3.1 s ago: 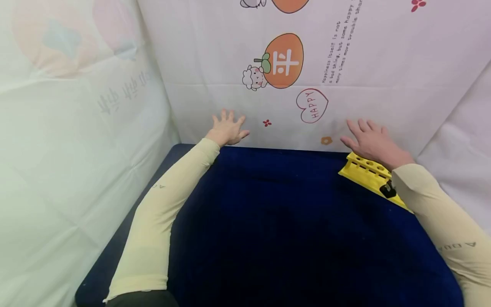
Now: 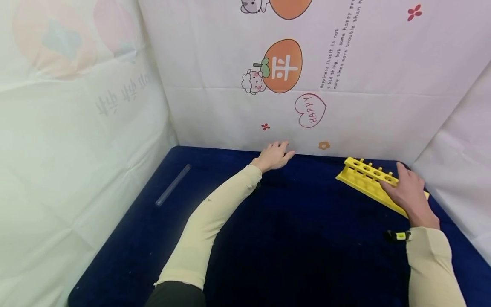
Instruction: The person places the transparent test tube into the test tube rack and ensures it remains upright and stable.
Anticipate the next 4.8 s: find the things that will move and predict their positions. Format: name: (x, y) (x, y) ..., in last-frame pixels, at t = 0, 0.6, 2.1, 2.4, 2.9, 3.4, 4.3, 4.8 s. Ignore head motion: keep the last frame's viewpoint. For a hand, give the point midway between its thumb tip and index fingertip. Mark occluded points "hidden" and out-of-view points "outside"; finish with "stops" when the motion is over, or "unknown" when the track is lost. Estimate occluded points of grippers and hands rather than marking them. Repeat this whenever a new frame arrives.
right hand: (395, 170) (403, 176) (423, 184) (422, 187) (430, 192) (429, 194) stops

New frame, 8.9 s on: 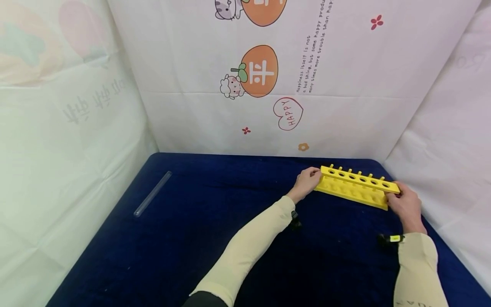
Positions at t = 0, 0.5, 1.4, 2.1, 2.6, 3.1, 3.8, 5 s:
yellow test tube rack: (357, 186) (355, 186) (349, 185) (345, 185) (342, 185) (339, 184) (336, 184) (330, 184)
left hand: (327, 172) (325, 172) (320, 172) (316, 172) (314, 172) (312, 172) (308, 171) (301, 172)
right hand: (394, 190) (391, 189) (386, 187) (382, 185) (380, 185) (377, 184) (373, 183) (365, 182)

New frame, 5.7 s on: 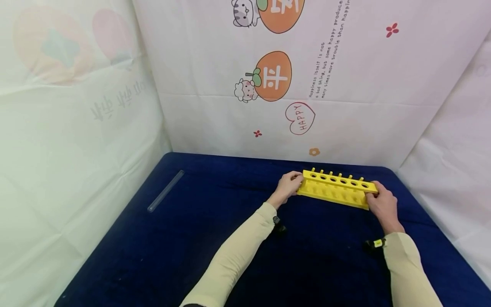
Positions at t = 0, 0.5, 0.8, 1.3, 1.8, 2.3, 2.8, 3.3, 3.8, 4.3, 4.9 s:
yellow test tube rack: (337, 188) (332, 187) (332, 187) (330, 187) (326, 187) (324, 187) (321, 186) (317, 185) (313, 184) (308, 183) (303, 182)
left hand: (309, 175) (305, 174) (304, 174) (302, 174) (299, 174) (297, 174) (294, 173) (291, 173) (287, 172) (282, 171) (276, 170)
right hand: (374, 188) (369, 188) (368, 188) (366, 188) (362, 187) (360, 186) (357, 186) (353, 185) (348, 184) (343, 182) (336, 180)

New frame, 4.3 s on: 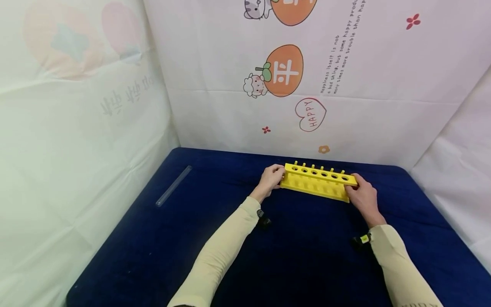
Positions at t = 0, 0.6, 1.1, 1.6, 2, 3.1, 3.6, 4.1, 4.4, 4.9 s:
yellow test tube rack: (318, 182) (312, 180) (307, 178) (304, 177) (302, 177) (296, 177) (294, 176) (291, 176) (288, 175) (285, 175)
left hand: (291, 169) (285, 167) (281, 166) (277, 165) (275, 165) (268, 165) (266, 165) (264, 165) (262, 164) (259, 164)
right hand: (353, 181) (347, 178) (342, 177) (338, 176) (336, 176) (328, 174) (326, 173) (324, 173) (322, 173) (318, 172)

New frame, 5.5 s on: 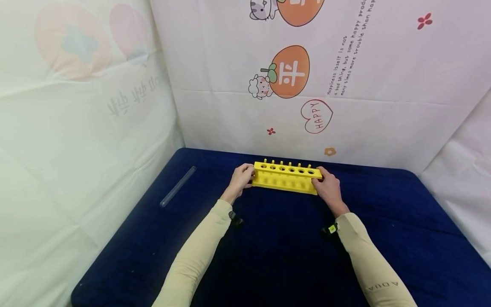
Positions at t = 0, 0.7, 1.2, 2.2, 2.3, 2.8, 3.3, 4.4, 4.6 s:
left hand: (260, 166) (258, 166) (257, 167) (249, 165) (247, 164) (241, 163) (234, 162) (219, 164) (216, 165)

